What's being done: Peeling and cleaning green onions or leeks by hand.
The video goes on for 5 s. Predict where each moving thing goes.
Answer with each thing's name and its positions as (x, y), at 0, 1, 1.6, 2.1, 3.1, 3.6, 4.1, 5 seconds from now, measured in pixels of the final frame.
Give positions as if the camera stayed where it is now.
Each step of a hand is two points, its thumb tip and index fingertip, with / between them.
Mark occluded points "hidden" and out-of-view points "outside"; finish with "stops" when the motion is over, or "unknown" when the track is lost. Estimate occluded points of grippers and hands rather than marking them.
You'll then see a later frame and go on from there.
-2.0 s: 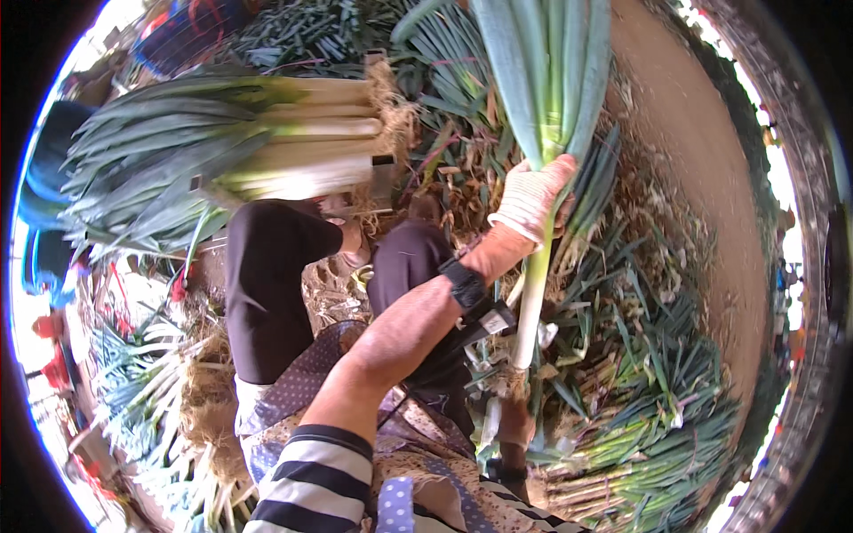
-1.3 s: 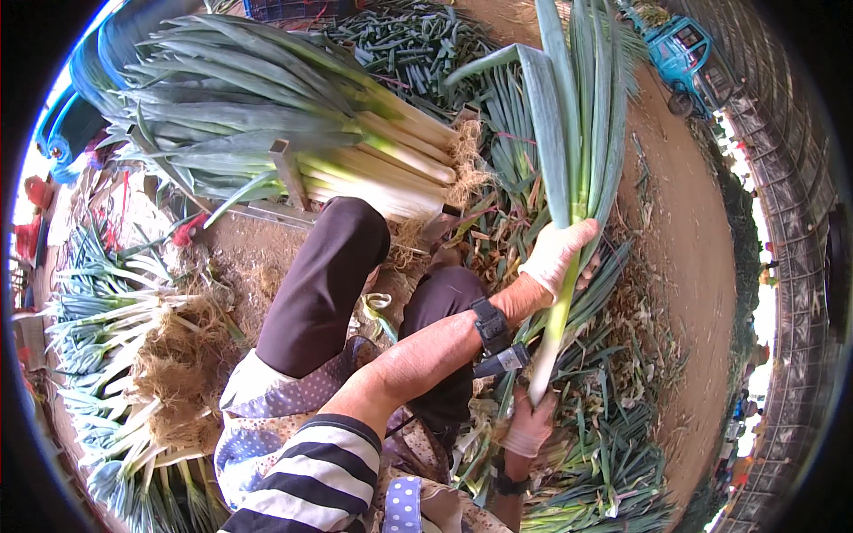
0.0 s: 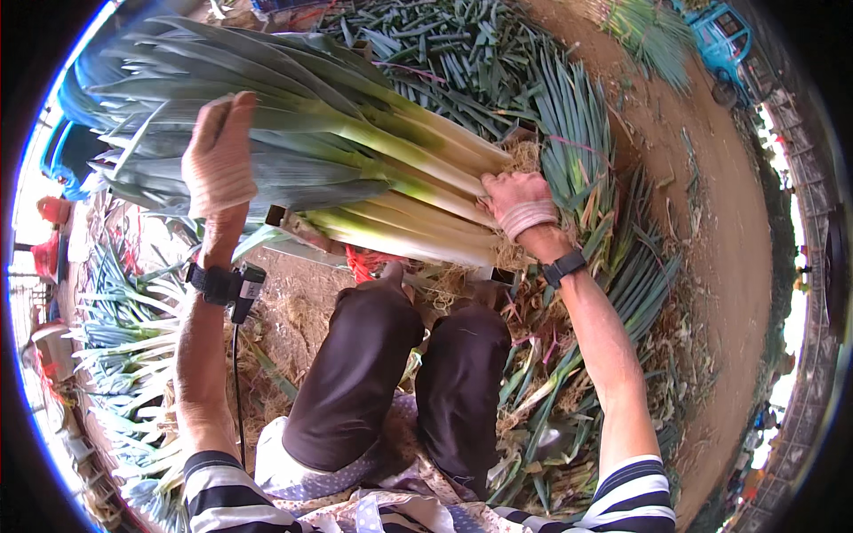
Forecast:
leek with a bent leaf: hidden (635, 401) (636, 387) (689, 468) (572, 228) (572, 303) (557, 294) (636, 345)
left hand: (253, 96)/(251, 100) (656, 276)/(658, 278) (615, 370)/(639, 335) (640, 379)/(631, 376) (643, 271)/(641, 292) (634, 289)/(624, 309) (602, 258)/(594, 273) (653, 343)/(645, 328)
right hand: (487, 200)/(499, 187) (524, 433)/(533, 424) (530, 393)/(527, 399) (528, 470)/(535, 472) (607, 454)/(599, 441) (526, 509)/(522, 505) outside (554, 448)/(576, 448)

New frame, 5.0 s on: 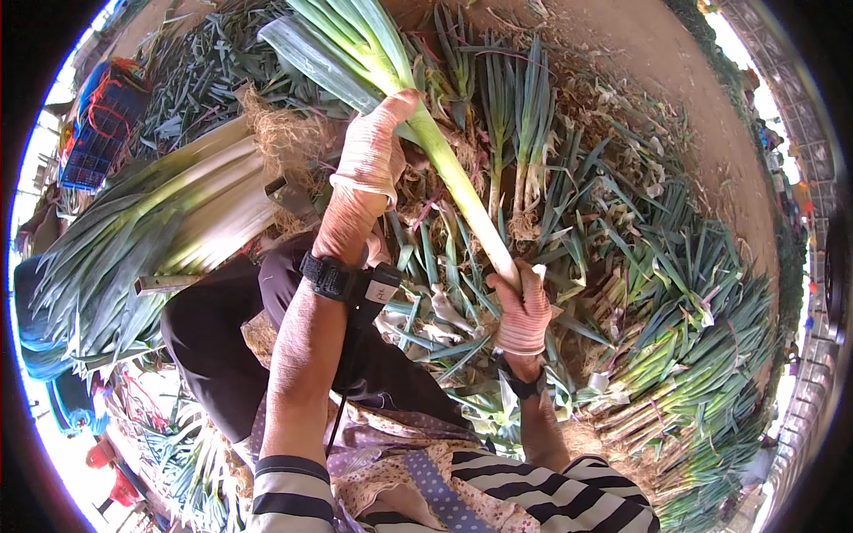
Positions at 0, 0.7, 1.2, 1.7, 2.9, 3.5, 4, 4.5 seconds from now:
leek with a bent leaf: (416, 117) (421, 109) (448, 82) (387, 119) (391, 132) (370, 141) (384, 136) (373, 136)
left hand: (409, 97)/(415, 96) (439, 167)/(446, 153) (408, 98)/(431, 124) (315, 81)/(428, 70) (374, 74)/(392, 85) (339, 78)/(378, 80) (368, 78)/(386, 78) (357, 78)/(375, 82)
right hand: (492, 282)/(517, 264) (514, 301)/(504, 294) (521, 315)/(509, 305) (454, 297)/(471, 267) (459, 271)/(460, 257) (412, 229)/(408, 230) (412, 221)/(423, 175) (465, 331)/(465, 324)

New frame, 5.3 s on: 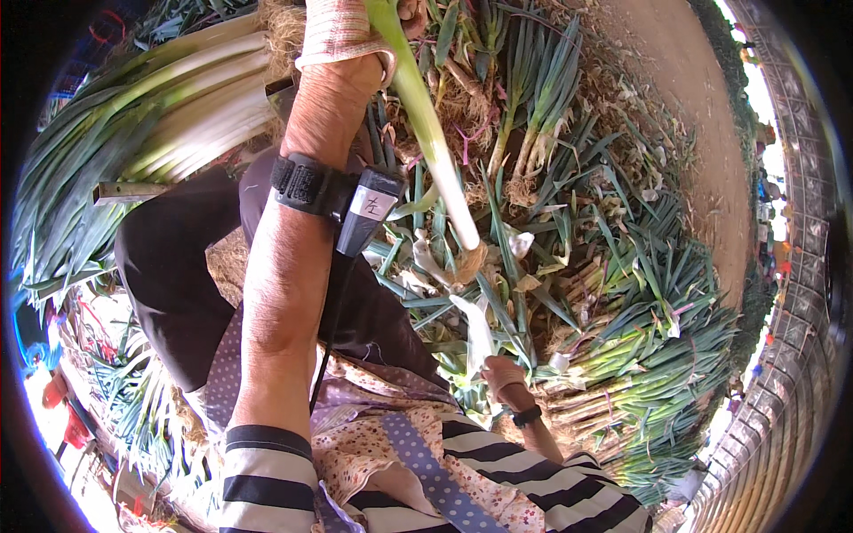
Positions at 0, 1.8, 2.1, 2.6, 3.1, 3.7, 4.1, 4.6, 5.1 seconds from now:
leek with a bent leaf: (400, 60) (414, 71) (406, 86) (410, 75) (399, 74) (399, 77) (402, 62) (414, 80) (382, 65)
left hand: outside outside outside outside/(425, 2) outside outside outside outside/(441, 5) outside
right hand: (478, 371)/(486, 363) (446, 141)/(442, 126) (410, 188)/(407, 171) (465, 210)/(445, 206) (462, 278)/(464, 273) (531, 245)/(530, 232) (454, 243)/(454, 238) (443, 289)/(459, 279) (547, 318)/(573, 307)

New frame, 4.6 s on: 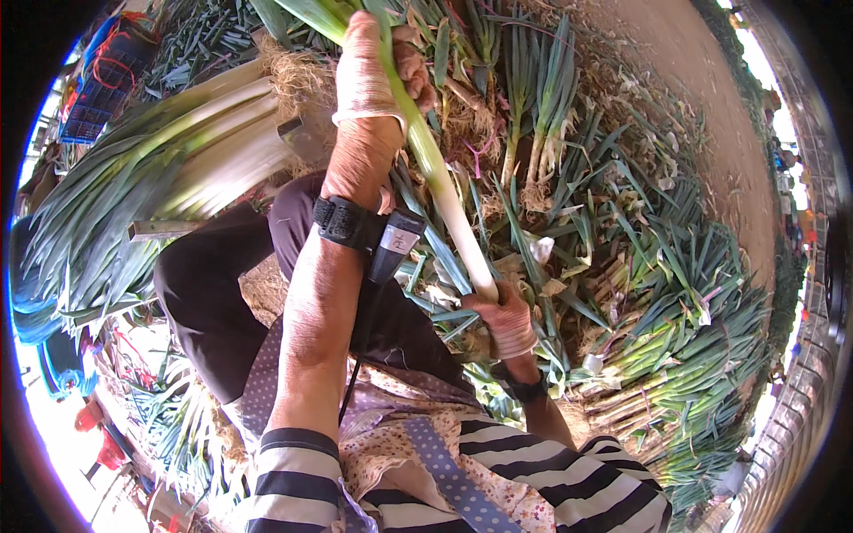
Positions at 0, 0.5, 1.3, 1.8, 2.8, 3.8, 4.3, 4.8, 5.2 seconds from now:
leek with a bent leaf: (404, 107) (371, 100) (198, 220) (155, 245) (125, 231) (106, 263) (133, 238) (131, 236) (136, 224)
left hand: (358, 15)/(414, 34) (287, 11)/(339, 17) (198, 87)/(264, 81) (67, 297)/(98, 222) (83, 244)/(112, 257) (74, 269)/(76, 314) (88, 266)/(84, 268) (163, 288)/(165, 290) (150, 226)/(138, 221)
right hand: (462, 297)/(478, 287) (568, 318)/(594, 304) (450, 215)/(467, 194) (571, 245)/(584, 219) (271, 140)/(278, 123) (290, 137)/(296, 117) (285, 136)/(288, 119) (289, 141)/(300, 119) (282, 143)/(298, 120)

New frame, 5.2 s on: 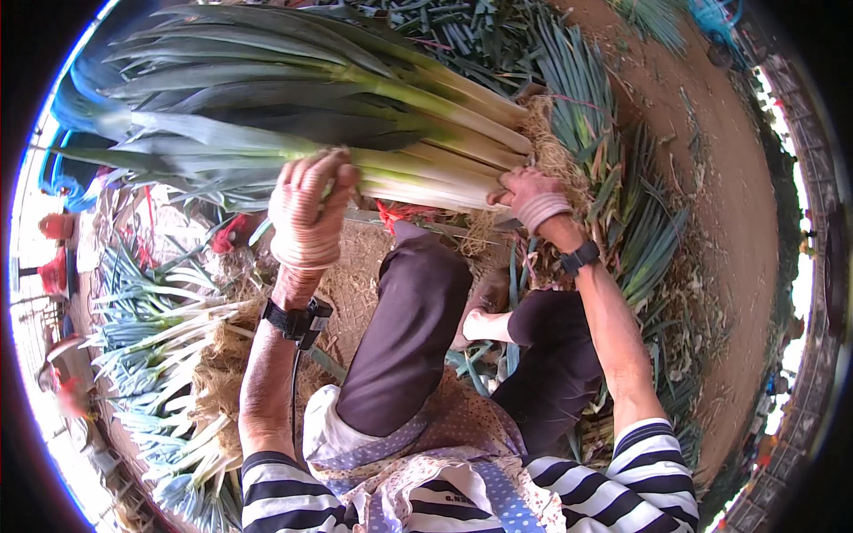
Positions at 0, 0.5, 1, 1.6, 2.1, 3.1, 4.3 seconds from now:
left hand: (349, 174)/(346, 159) (420, 181)/(416, 161) (414, 174)/(412, 153) (420, 135)/(406, 127) (414, 136)/(393, 138) (384, 112)/(377, 110) (377, 124)/(369, 108)
right hand: (489, 198)/(508, 188) (488, 175)/(503, 161) (463, 166)/(477, 156) (464, 170)/(472, 159) (472, 162)/(482, 145) (465, 160)/(472, 157) (466, 123)/(477, 128)

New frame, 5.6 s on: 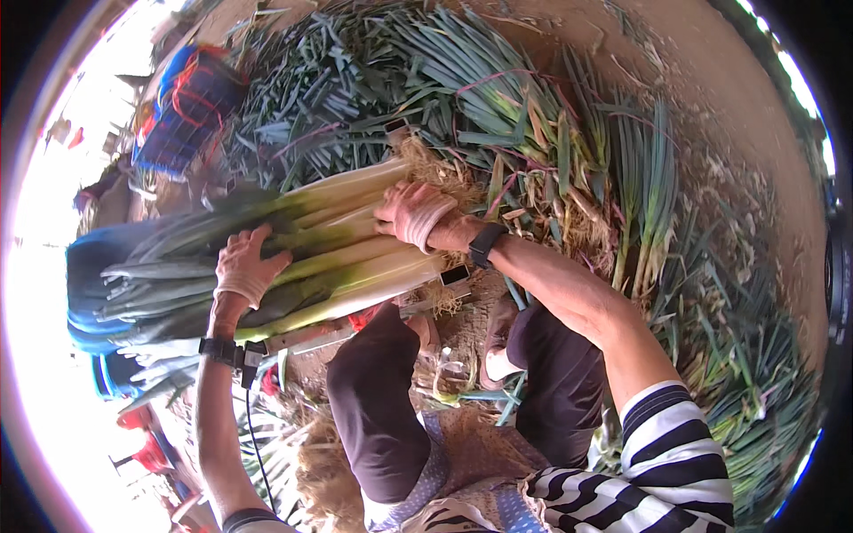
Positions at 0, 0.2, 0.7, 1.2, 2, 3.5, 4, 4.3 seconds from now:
slender unpeeled leek: hidden hidden hidden hidden hidden (610, 233) (621, 218) (612, 310)
left hand: (287, 254)/(267, 224) (288, 250)/(264, 220) (277, 224)/(261, 201) (283, 197)/(276, 191) (191, 247)/(196, 230) (679, 379)/(695, 368) (694, 316)/(687, 315) (697, 303)/(683, 320)
right hand: (396, 217)/(393, 207) (382, 187)/(383, 171) (392, 198)/(392, 191) (392, 199)/(390, 191) (386, 192)/(384, 186) (620, 291)/(619, 288) (598, 283)/(594, 279) (576, 404)/(580, 407)

